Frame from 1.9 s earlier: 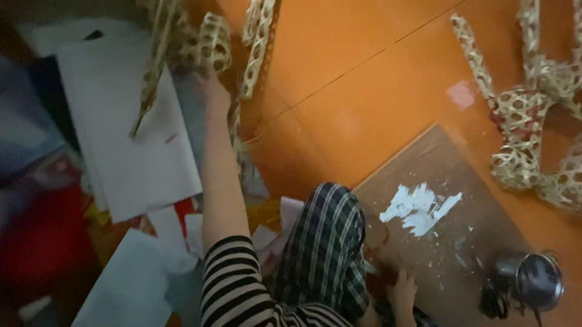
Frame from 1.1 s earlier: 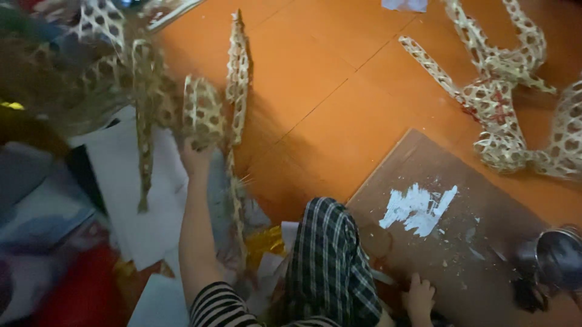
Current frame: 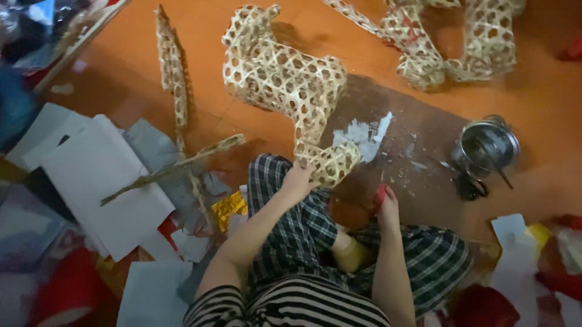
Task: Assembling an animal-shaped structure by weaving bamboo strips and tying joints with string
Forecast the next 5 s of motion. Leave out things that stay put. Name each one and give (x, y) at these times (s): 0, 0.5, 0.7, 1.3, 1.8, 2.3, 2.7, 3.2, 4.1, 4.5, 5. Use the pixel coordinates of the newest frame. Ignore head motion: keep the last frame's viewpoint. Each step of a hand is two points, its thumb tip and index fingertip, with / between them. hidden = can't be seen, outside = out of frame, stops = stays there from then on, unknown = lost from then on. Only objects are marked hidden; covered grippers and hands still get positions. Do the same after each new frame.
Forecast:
woven bamboo horse frame: (291, 68) (290, 77) (291, 79) (296, 80) (300, 77) (296, 77) (295, 85) (294, 83) (324, 93) (325, 100) (464, 30)
woven bamboo horse frame: (282, 94) (287, 106) (289, 110) (292, 114) (293, 112) (301, 121) (301, 121) (301, 121) (301, 121) (302, 130) (275, 127)
red-handled scissors: (380, 189) (381, 191) (341, 164) (305, 97) (354, 104) (397, 198) (384, 192) stops
thin bamboo tie strip: hidden hidden hidden (276, 87) (276, 87) (282, 87) (289, 100) (280, 105) (158, 209) stops
left hand: (323, 180)/(307, 158) (311, 138)/(290, 142) (327, 143)/(309, 140) (325, 147)/(314, 145) (333, 147)/(320, 143) (289, 101)/(285, 86) (284, 105)/(289, 102) (268, 109)/(260, 111) (281, 181)/(282, 175) (347, 185)/(333, 176) (331, 191)/(323, 159)
right hand: (378, 187)/(383, 185) (371, 192)/(372, 191) (339, 162)/(343, 163) (307, 98)/(315, 112) (365, 101)/(354, 108) (395, 205)/(398, 207) (338, 147)/(351, 148) (340, 154)/(359, 146) (358, 162)/(376, 166) (356, 162)/(371, 165) (417, 172)/(421, 159)

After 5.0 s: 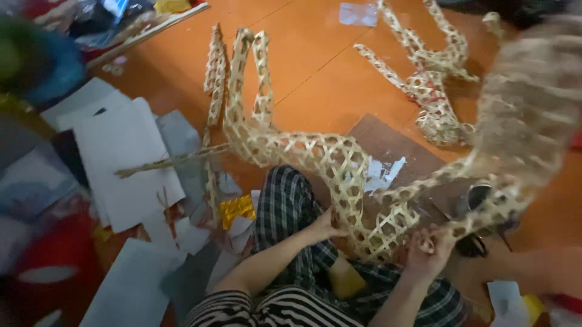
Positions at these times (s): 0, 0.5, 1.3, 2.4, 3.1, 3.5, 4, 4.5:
woven bamboo horse frame: (527, 109) (493, 203) (311, 131) (406, 148) (400, 128) (417, 126) (401, 129) (385, 139)
woven bamboo horse frame: (309, 154) (278, 129) (220, 124) stops
left hand: (350, 232)/(347, 197) (255, 173)/(257, 158) (242, 98)/(256, 95) (393, 161)/(398, 123) (389, 160)/(395, 116) (373, 150)/(385, 121) (374, 134)/(378, 111) (360, 131)/(366, 108)
right hand: (446, 235)/(453, 222) (460, 254)/(445, 252) (386, 238)/(401, 222) (396, 229)/(395, 217) (414, 183)/(440, 139) (466, 152)/(470, 113) (444, 164)/(452, 106) (429, 171)/(398, 119)

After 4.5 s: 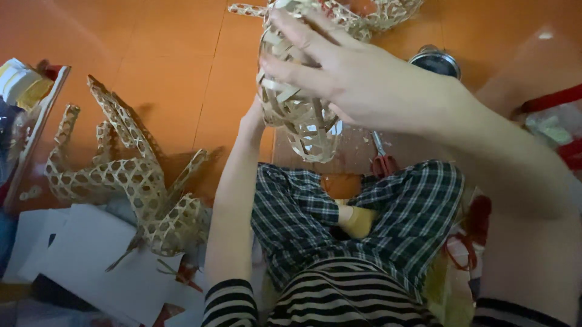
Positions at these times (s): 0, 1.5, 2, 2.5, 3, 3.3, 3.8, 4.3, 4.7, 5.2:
woven bamboo horse frame: (300, 77) (289, 70) (302, 61) (321, 65) (334, 74) (334, 65) (290, 95) (269, 156) (265, 161) (271, 158)
left hand: (275, 85)/(265, 59) (259, 61)/(257, 67) (268, 82)/(253, 64) (321, 150)/(292, 134) (326, 147)/(306, 127) (321, 150)/(310, 123) (255, 186)/(222, 139) (221, 188)/(229, 173) (229, 183)/(242, 172) (213, 168)/(226, 162)
right hand: (339, 89)/(266, 60) (346, 136)/(351, 130) (346, 132)/(349, 132) (352, 106)/(368, 98) (362, 115)/(369, 104) (369, 103)/(365, 93) (344, 130)/(361, 110) (340, 130)/(347, 111) (348, 140)/(355, 124) (350, 148)/(356, 136)

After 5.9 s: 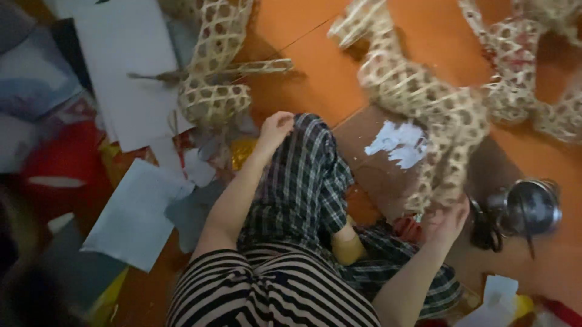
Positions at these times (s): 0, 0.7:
left hand: (292, 122)/(293, 114) (238, 110)/(240, 113)
right hand: (464, 199)/(464, 193) (439, 207)/(436, 209)

